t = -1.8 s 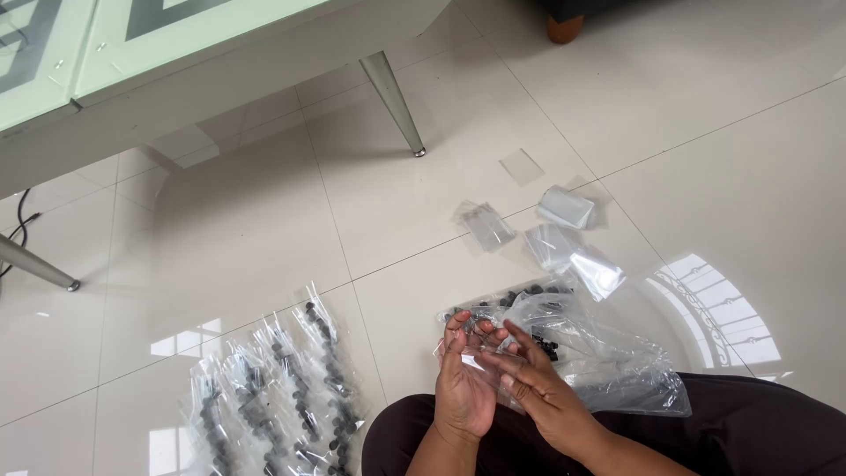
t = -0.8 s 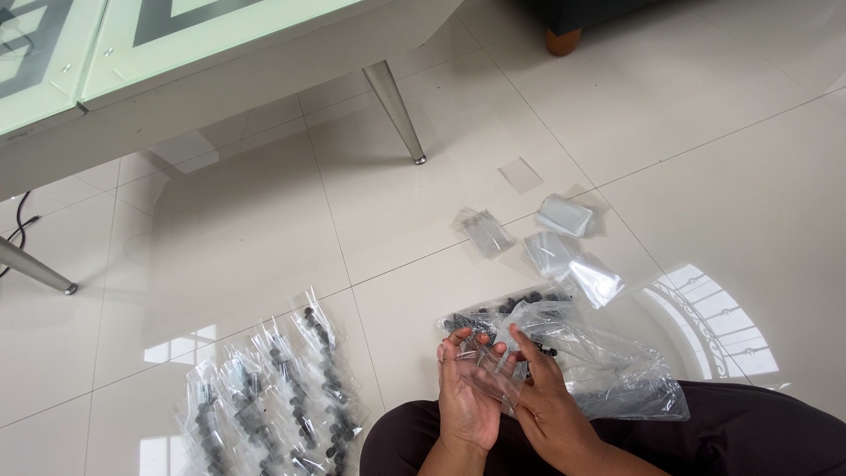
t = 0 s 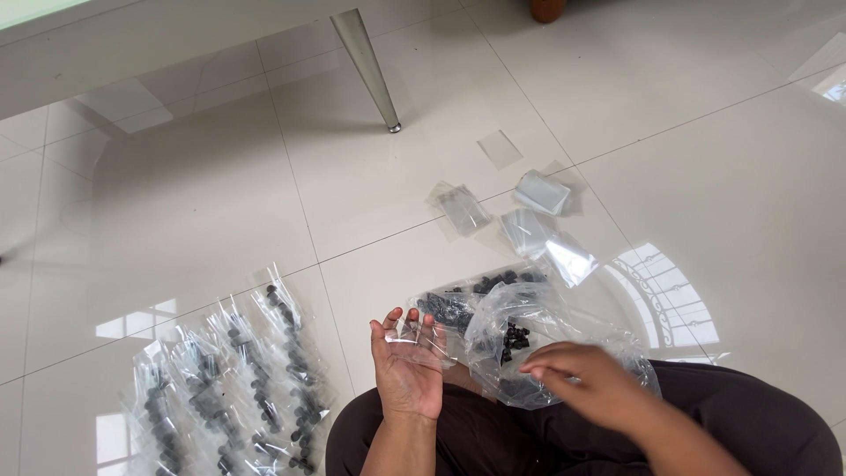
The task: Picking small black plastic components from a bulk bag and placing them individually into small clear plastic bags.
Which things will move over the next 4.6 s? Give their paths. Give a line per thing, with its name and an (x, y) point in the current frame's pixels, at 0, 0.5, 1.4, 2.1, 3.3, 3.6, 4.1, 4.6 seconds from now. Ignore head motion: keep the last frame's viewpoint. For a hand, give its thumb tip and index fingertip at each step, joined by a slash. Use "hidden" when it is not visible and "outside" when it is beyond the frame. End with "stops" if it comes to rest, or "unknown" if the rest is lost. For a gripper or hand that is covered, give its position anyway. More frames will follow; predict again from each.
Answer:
small clear plastic bag: (423, 346) (420, 347) (416, 357) (415, 357) (499, 386) (495, 392) (470, 373) (455, 365)
small black plastic component: hidden hidden hidden (525, 361) hidden hidden (464, 325) (431, 322)
left hand: (371, 323)/(393, 312) (371, 323)/(395, 312) (368, 335)/(394, 323) (371, 332)/(392, 326) (512, 358)/(512, 346) (507, 358)/(507, 351) (456, 322)/(462, 321) (419, 324)/(426, 325)
right hand: (539, 375)/(523, 374) (513, 352)/(502, 349) (509, 343)/(509, 324) (524, 376)/(519, 366) (523, 375)/(519, 350) (519, 374)/(515, 351) (538, 347)/(539, 320) (492, 406)/(497, 383)

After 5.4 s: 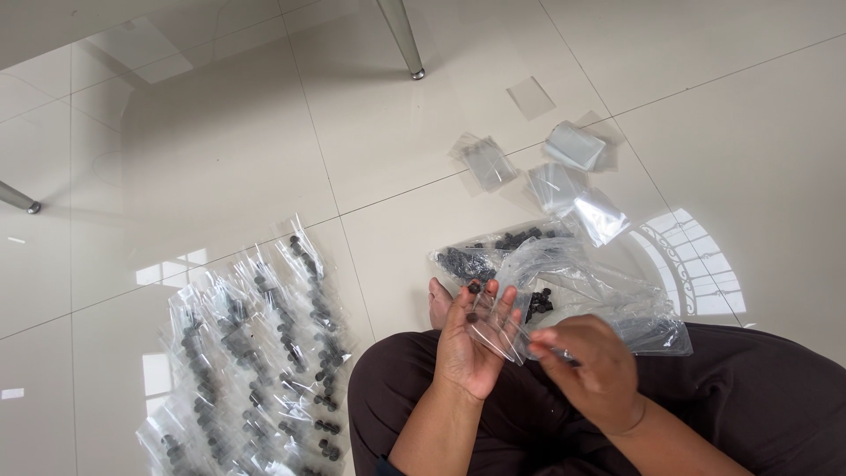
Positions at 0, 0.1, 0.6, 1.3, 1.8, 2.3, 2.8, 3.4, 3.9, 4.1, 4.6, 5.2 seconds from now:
small clear plastic bag: (497, 331) (510, 343) (533, 366) (486, 327) (527, 364) (530, 368) (528, 365) (528, 370) (520, 361) stops
small black plastic component: (475, 287) (494, 293) (529, 312) (543, 310) (537, 316) (539, 319) (538, 319) (538, 327) (527, 320) (523, 318) (513, 312) (497, 319)
left hand: (463, 291)/(473, 288) (482, 293)/(492, 292) (518, 313)/(527, 307) (449, 285)/(467, 280) (530, 323)/(533, 305) (535, 327)/(540, 308) (533, 329)/(533, 314) (540, 342)/(537, 319) (532, 339)/(532, 324) (531, 343)/(529, 325) (507, 315)/(510, 302) (511, 309)/(526, 293)
right hand: (529, 352)/(542, 328) (557, 326)/(561, 310) (539, 327)/(530, 308) (558, 316)/(544, 303) (553, 321)/(536, 313) (551, 319)/(543, 314) (546, 334)/(537, 310) (554, 339)/(547, 322) (545, 334)/(532, 323) (542, 330)/(531, 327) (577, 318)/(553, 307) (542, 317)/(535, 295)

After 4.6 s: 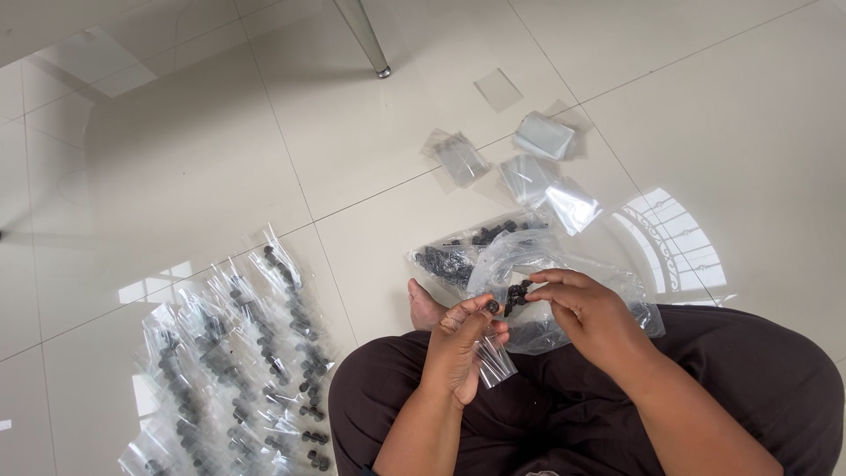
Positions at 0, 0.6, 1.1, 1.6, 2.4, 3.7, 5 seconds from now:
small clear plastic bag: (492, 357) (497, 355) (462, 322) (466, 324) (434, 317) (450, 317) (508, 368)
small black plastic component: (492, 307) (476, 314) (463, 321) hidden hidden hidden hidden
left hand: (486, 311)/(489, 297) (488, 305)/(504, 287) (415, 285)/(433, 276) (426, 288)/(437, 270) (384, 290)/(396, 265) (405, 286)/(420, 265) (518, 316)/(520, 324)
right hand: (554, 309)/(530, 299) (519, 310)/(511, 288) (512, 367)/(507, 354) (496, 353)/(492, 342) (581, 287)/(583, 275) (512, 301)/(510, 283) (528, 331)/(523, 315)

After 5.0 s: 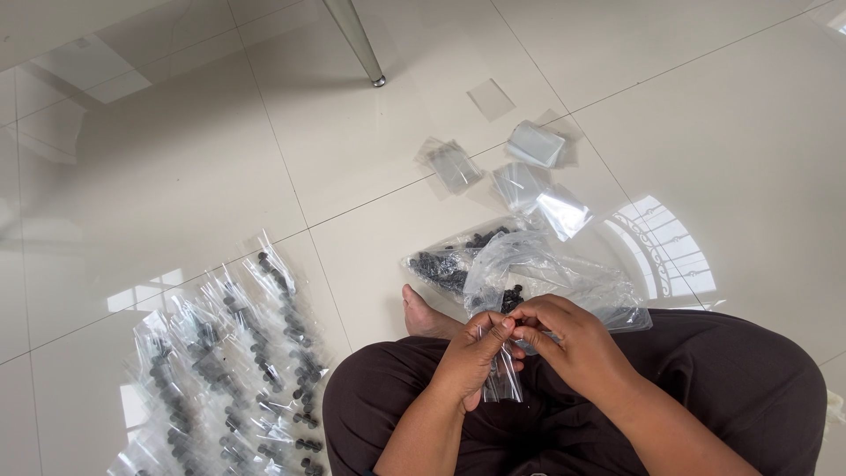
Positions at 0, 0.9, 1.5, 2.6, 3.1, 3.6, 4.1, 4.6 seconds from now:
small clear plastic bag: (501, 374) (507, 372) (505, 369) (510, 374) (459, 332) stops
small black plastic component: (512, 321) (516, 319) (525, 314) (545, 294) (533, 337) (483, 353) (479, 356) (478, 349)
left hand: (511, 321)/(513, 330) (515, 325)/(518, 318) (495, 309)/(511, 317) (510, 321)/(522, 317) (409, 288)/(437, 282) (411, 292)/(437, 282) stops
right hand: (521, 336)/(516, 320) (527, 332)/(523, 314) (529, 325)/(518, 308) (551, 305)/(541, 292) (538, 355)/(539, 326) (486, 370)/(482, 354) (487, 372)/(485, 349) (493, 368)/(485, 353)

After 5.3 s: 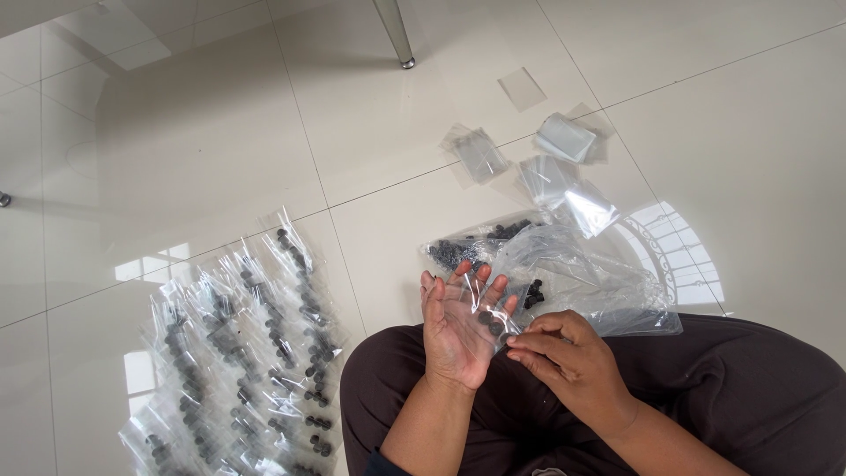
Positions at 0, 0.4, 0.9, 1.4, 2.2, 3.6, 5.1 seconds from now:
small clear plastic bag: (485, 319) (490, 321) (493, 327) (511, 315) (492, 331) (543, 386) (529, 388)
left hand: (436, 278)/(461, 265) (441, 280)/(465, 268) (450, 283)/(474, 266) (474, 287)/(492, 264) (503, 351)/(496, 337) (551, 423)/(531, 371) (554, 431)/(553, 407)
right hand: (516, 359)/(511, 340) (513, 361)/(524, 342) (539, 333)/(520, 322) (538, 334)/(533, 313) (551, 336)/(531, 333) (818, 451)/(832, 390) (569, 426)/(562, 414)

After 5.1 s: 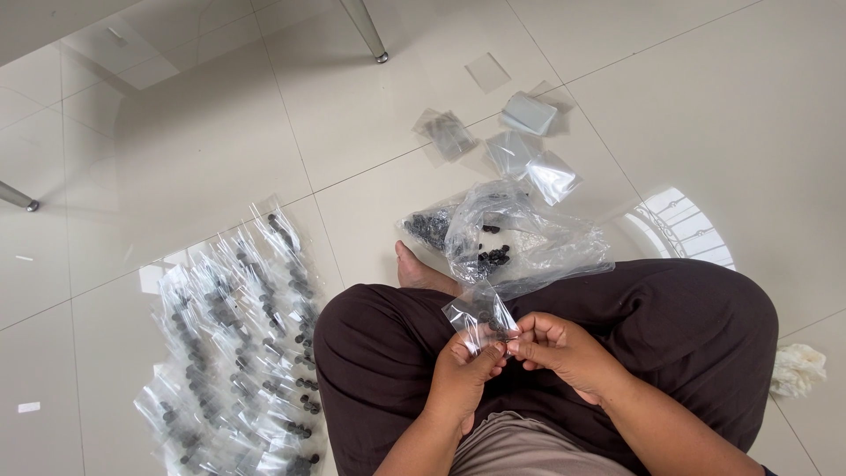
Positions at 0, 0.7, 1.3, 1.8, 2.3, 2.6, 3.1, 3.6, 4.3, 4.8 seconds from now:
small clear plastic bag: (481, 319) (485, 325) (487, 328) (499, 342) (503, 343) (502, 346) (500, 350) (493, 331) (489, 323) (493, 314)
left hand: (501, 350)/(501, 333) (499, 356)/(492, 326) (500, 355)/(492, 326) (505, 359)/(497, 325) (493, 349)/(501, 337) (484, 338)/(499, 342) (494, 339)/(500, 346) (494, 359)/(494, 329) (502, 349)/(489, 314) (497, 341)/(489, 311)
right hand: (516, 349)/(512, 341) (519, 347)/(507, 334) (518, 349)/(509, 334) (522, 335)/(509, 323) (523, 331)/(513, 326) (522, 333)/(511, 325) (517, 347)/(511, 340) (520, 336)/(509, 313) (526, 321)/(519, 310) (521, 332)/(511, 309)

